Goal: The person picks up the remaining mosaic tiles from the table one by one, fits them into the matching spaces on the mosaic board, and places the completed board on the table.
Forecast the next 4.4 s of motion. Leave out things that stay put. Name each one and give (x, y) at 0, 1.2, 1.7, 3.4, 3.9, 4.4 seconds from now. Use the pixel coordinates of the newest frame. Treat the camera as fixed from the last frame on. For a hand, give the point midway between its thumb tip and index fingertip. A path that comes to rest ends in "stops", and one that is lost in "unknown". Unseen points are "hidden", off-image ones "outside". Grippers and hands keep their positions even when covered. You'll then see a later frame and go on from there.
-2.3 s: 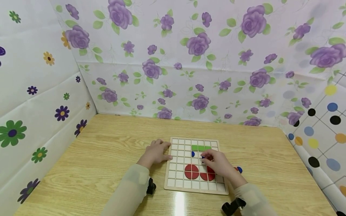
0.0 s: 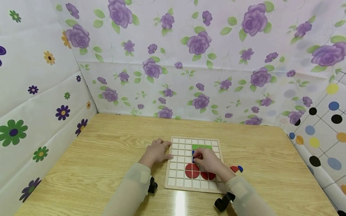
right hand: (191, 157) (190, 157) (191, 157) (202, 158) (207, 158) (213, 157)

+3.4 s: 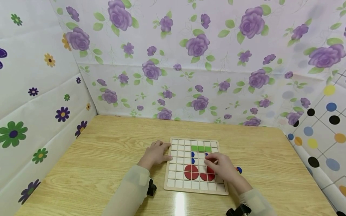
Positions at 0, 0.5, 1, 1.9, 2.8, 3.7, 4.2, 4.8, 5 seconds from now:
right hand: (202, 159) (206, 159) (212, 158) (222, 155) (233, 160) (234, 168) (234, 168) (233, 167) (233, 165)

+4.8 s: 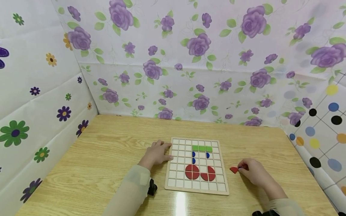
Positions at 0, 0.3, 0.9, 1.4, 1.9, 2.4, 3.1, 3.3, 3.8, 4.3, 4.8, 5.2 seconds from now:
blue semicircle tile: (240, 167) (238, 166) hidden hidden hidden (224, 161) (219, 162) (217, 162) (214, 161) (211, 162) stops
right hand: (234, 167) (233, 165) (230, 161) (227, 158) (224, 157) (220, 156) (215, 156) (213, 156) (210, 156) (207, 157) stops

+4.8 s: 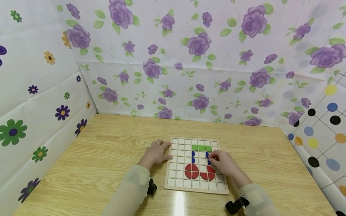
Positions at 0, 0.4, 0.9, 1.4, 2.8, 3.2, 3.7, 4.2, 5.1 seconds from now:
right hand: (206, 157) (207, 159) (207, 160) (208, 160) (226, 154) (228, 162) (229, 167) (230, 168) (229, 165)

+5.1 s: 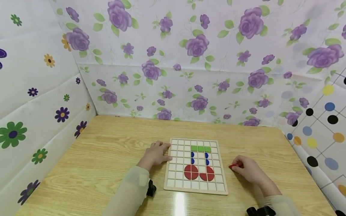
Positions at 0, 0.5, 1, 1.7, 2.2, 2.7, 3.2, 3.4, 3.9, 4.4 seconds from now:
red quarter-circle tile: (232, 166) (230, 164) (227, 163) (222, 162) (220, 162) (218, 161) (215, 160) (215, 159) (212, 158) (211, 157)
right hand: (229, 165) (227, 162) (224, 161) (220, 159) (217, 158) (215, 158) (214, 157) (212, 156) (210, 155) (209, 154)

